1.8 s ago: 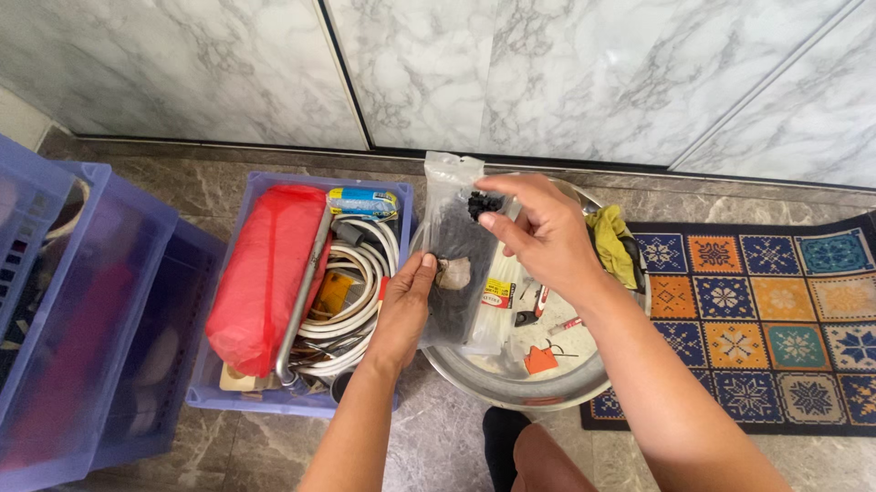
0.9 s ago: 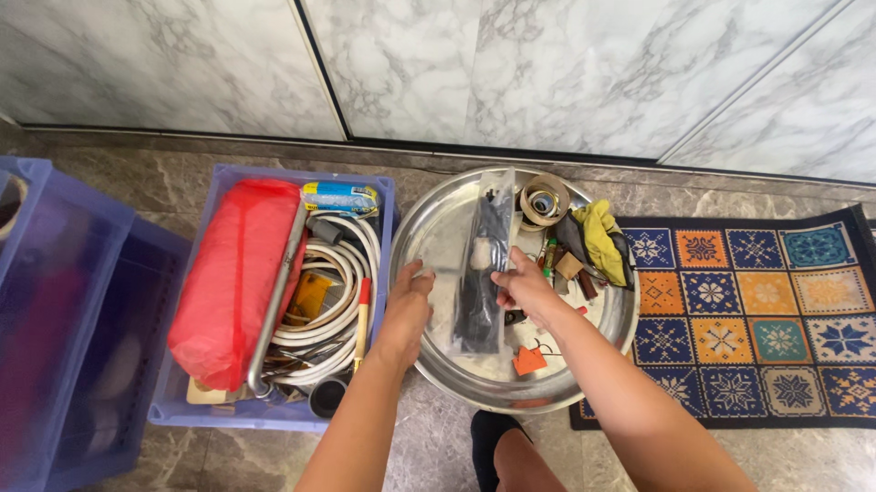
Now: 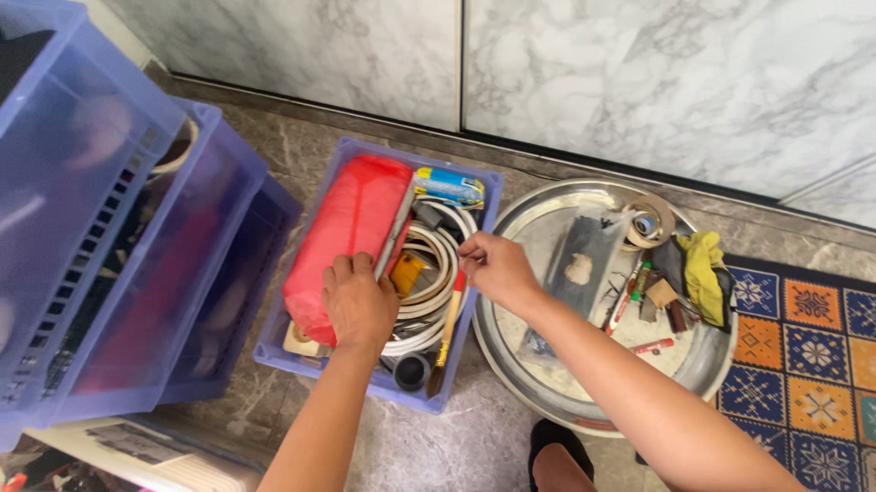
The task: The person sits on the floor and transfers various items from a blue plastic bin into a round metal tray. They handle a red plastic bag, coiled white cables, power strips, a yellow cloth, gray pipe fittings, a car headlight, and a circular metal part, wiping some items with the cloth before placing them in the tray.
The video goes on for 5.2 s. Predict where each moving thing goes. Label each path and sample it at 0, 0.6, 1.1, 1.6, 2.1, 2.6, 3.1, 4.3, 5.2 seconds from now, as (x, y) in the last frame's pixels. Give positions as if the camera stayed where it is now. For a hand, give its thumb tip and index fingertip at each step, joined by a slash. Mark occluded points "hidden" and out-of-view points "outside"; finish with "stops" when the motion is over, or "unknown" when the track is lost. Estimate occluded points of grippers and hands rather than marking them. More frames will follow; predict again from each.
L-shaped metal socket wrench: (396, 230) (373, 244) (498, 247) (673, 280) (660, 312) (650, 320) (645, 306) stops
yellow and gray cloth: (699, 276) (699, 276) (699, 276) (699, 276) (699, 276) (699, 276) (706, 267) (463, 255) (302, 358)
left hand: (380, 280)/(369, 265) (356, 304)/(347, 286) (461, 273)/(457, 254) (596, 298)/(601, 246) (586, 320)/(585, 290) (592, 323)/(592, 295) (597, 324)/(599, 302) (446, 188)/(467, 147) (304, 270)/(282, 251)
right hand: (462, 261)/(461, 252) (432, 234)/(424, 228) (548, 250)/(520, 194) (652, 296)/(658, 279) (643, 305)/(636, 310) (637, 308)/(635, 315) (687, 300)/(706, 281) (494, 228)/(468, 167) (360, 329)/(345, 302)

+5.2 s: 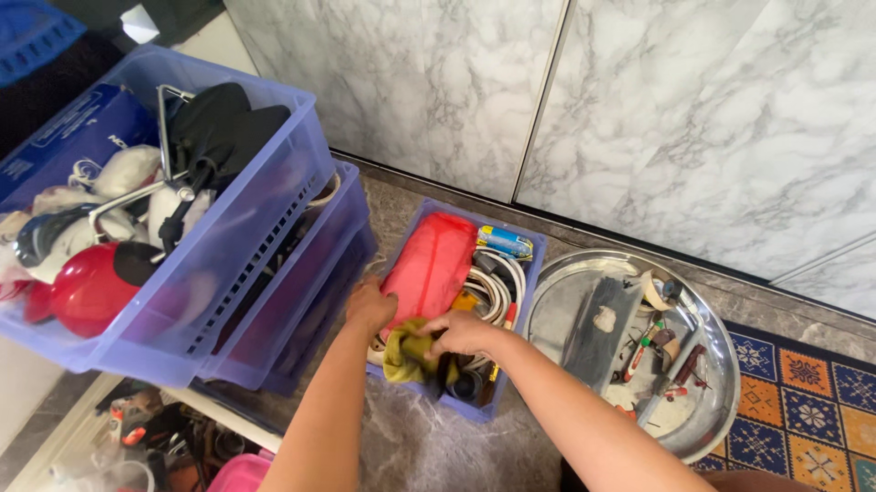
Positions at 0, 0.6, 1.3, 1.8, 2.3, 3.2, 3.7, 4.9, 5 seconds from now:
red plastic bag: (431, 269) (433, 271) (452, 247) (597, 234) (589, 316) (576, 322) stops
blue and yellow packet: (505, 242) (505, 242) (505, 242) (505, 242) (505, 242) (505, 244) (508, 245) (626, 299) (622, 300)
left hand: (396, 293)/(378, 277) (425, 288)/(392, 281) (438, 233)/(448, 234) (579, 256)/(572, 215) (555, 304)/(545, 285) (481, 270)/(480, 265) (482, 271)/(480, 267) (569, 313)/(572, 305) (568, 312)/(573, 304)
right hand: (438, 347)/(427, 324) (439, 284)/(439, 286) (473, 234)/(469, 223) (618, 195)/(607, 180) (601, 306)/(617, 290) (520, 266)/(527, 245) (515, 268)/(525, 239) (614, 320)/(632, 310) (616, 319)/(628, 306)

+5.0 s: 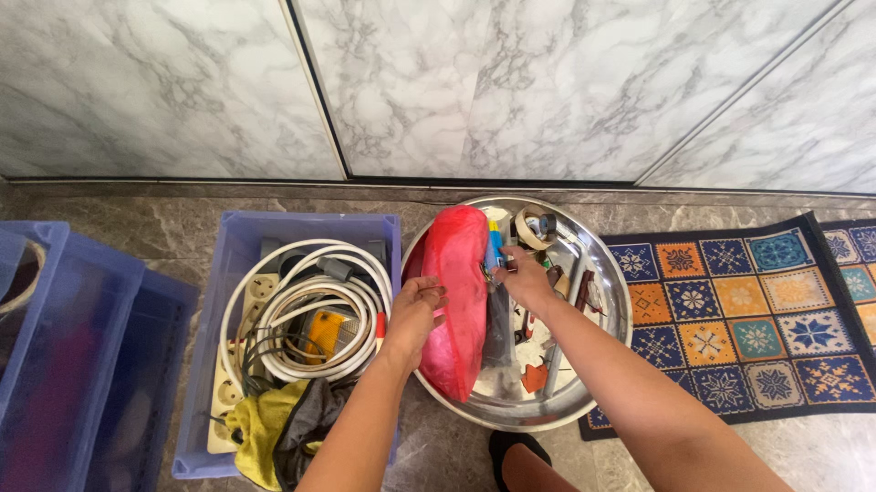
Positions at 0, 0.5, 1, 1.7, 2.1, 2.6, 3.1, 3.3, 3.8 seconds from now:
small gray pipe piece: (335, 269) (335, 269) (330, 268) (374, 252) (432, 275) (423, 298) hidden hidden hidden
wooden paintbrush with red tip: (381, 328) (381, 328) (381, 328) (381, 328) (381, 328) (381, 328) (378, 385) (379, 382) (396, 299)
left hand: (435, 294)/(440, 281) (391, 290)/(392, 275) (312, 310)/(309, 287) (329, 292)/(332, 284) (377, 292)/(383, 283) (352, 299)/(355, 289) (327, 316)/(332, 300) (330, 329)/(333, 307) (332, 308)/(337, 295)
right hand: (493, 271)/(503, 250) (471, 249)/(480, 227) (351, 274)/(334, 266) (388, 249)/(386, 241) (443, 273)/(441, 265) (427, 297)/(420, 293) (397, 350)/(376, 354) (403, 376)/(379, 372) (430, 300)/(421, 286)

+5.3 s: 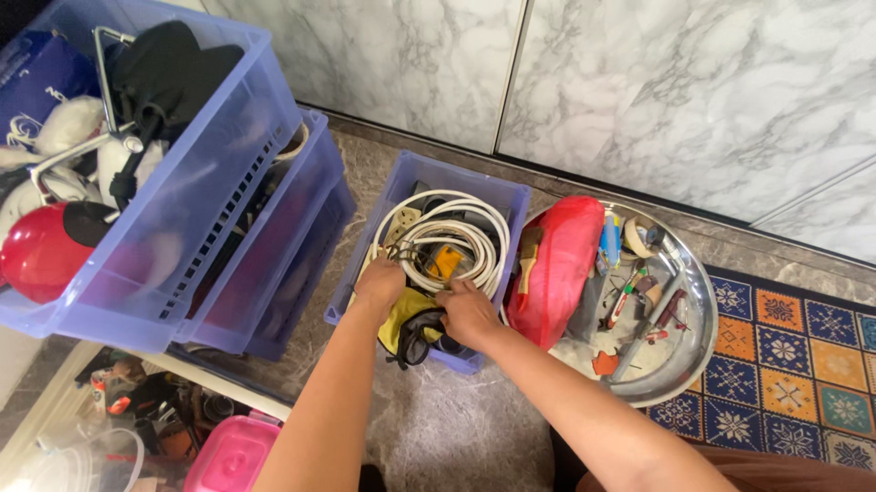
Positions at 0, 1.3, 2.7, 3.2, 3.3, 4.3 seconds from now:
yellow and gray cloth: (409, 325) (456, 254) (340, 257) (347, 261) stops
coiled white cables: (442, 246) (442, 246) (444, 253) (444, 232) (444, 229) (675, 241)
left hand: (396, 267)/(394, 263) (355, 216)/(367, 196) (380, 236)/(385, 235) (372, 242)/(372, 242) (371, 232)/(384, 232) (635, 239)/(600, 215)
right hand: (443, 317)/(436, 294) (468, 236)/(459, 210) (481, 295)/(460, 279) (479, 260)/(461, 245) (480, 249)/(462, 236) (703, 308)/(693, 290)

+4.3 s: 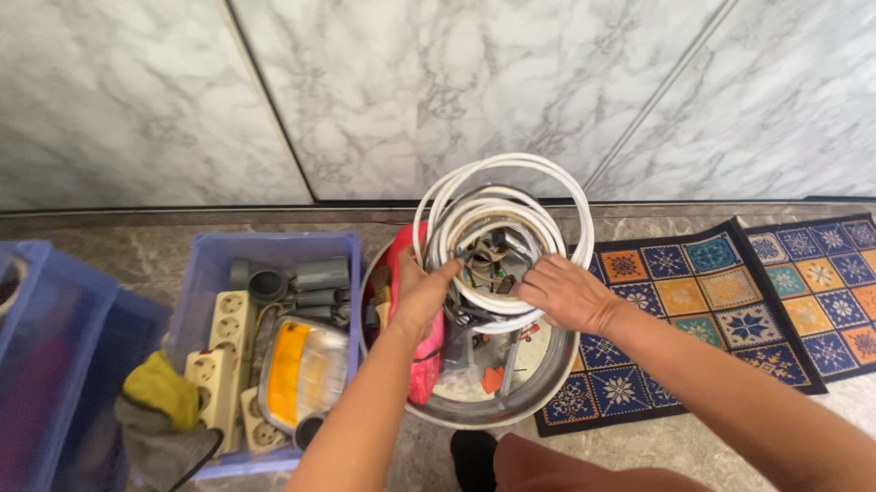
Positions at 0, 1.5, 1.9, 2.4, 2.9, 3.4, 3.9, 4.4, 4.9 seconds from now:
coiled white cables: (501, 246) (500, 269) stops
gray pipe elbow: (309, 432) (309, 432) (309, 432) (324, 415) (258, 323) (229, 318) (234, 320) (244, 316) (277, 296)
wide gray pipe coupling: (322, 273) (322, 273) (322, 273) (322, 273) (322, 273) (323, 273) (329, 274) (326, 274) (352, 234)
left hand: (459, 262)/(425, 244) (360, 297)/(350, 283) (267, 350)/(267, 342) (271, 363)/(280, 348) (234, 301)/(270, 310) (205, 298)/(245, 301) (204, 305)/(244, 304) (214, 301)/(251, 302) (242, 276)/(283, 278)
right hand: (541, 307)/(524, 295) (421, 288)/(394, 279) (317, 332)/(298, 328) (333, 406)/(321, 399) (274, 300)/(280, 299) (345, 275)/(335, 256) (352, 279)/(342, 262) (348, 284)/(341, 264) (358, 253)/(369, 221)

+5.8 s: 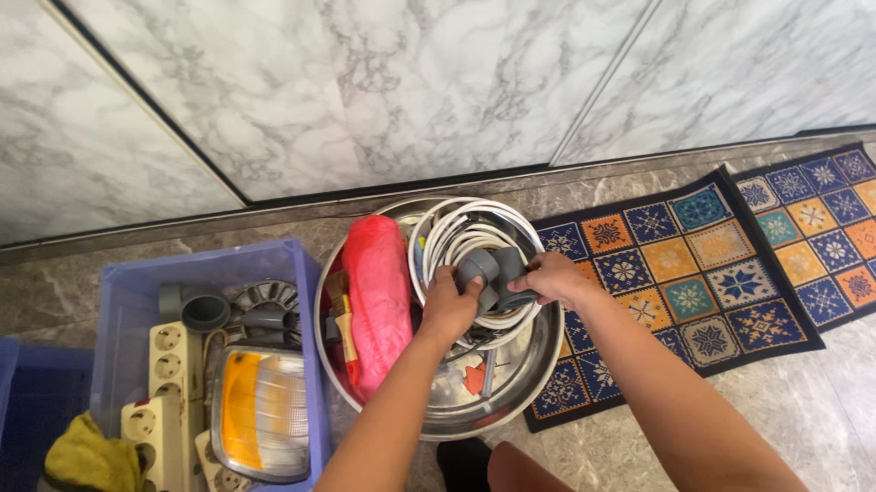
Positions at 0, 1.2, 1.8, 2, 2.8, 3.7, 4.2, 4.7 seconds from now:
bunch of small gray pipe fittings: (267, 324) (267, 324) (254, 338) (262, 329) (273, 327) (263, 327) (321, 288) (426, 277)
left hand: (478, 278)/(454, 267) (360, 281)/(357, 274) (206, 359)/(204, 353) (235, 366)/(227, 353) (245, 390)/(237, 365) (237, 395)/(233, 371) (307, 297)/(306, 283) (414, 276)/(399, 276)
right hand: (511, 288)/(527, 272) (384, 279)/(387, 254) (285, 342)/(257, 337) (285, 347)/(264, 337) (294, 345)/(289, 335) (284, 349)/(287, 321) (330, 322)/(343, 302) (443, 301)/(435, 284)

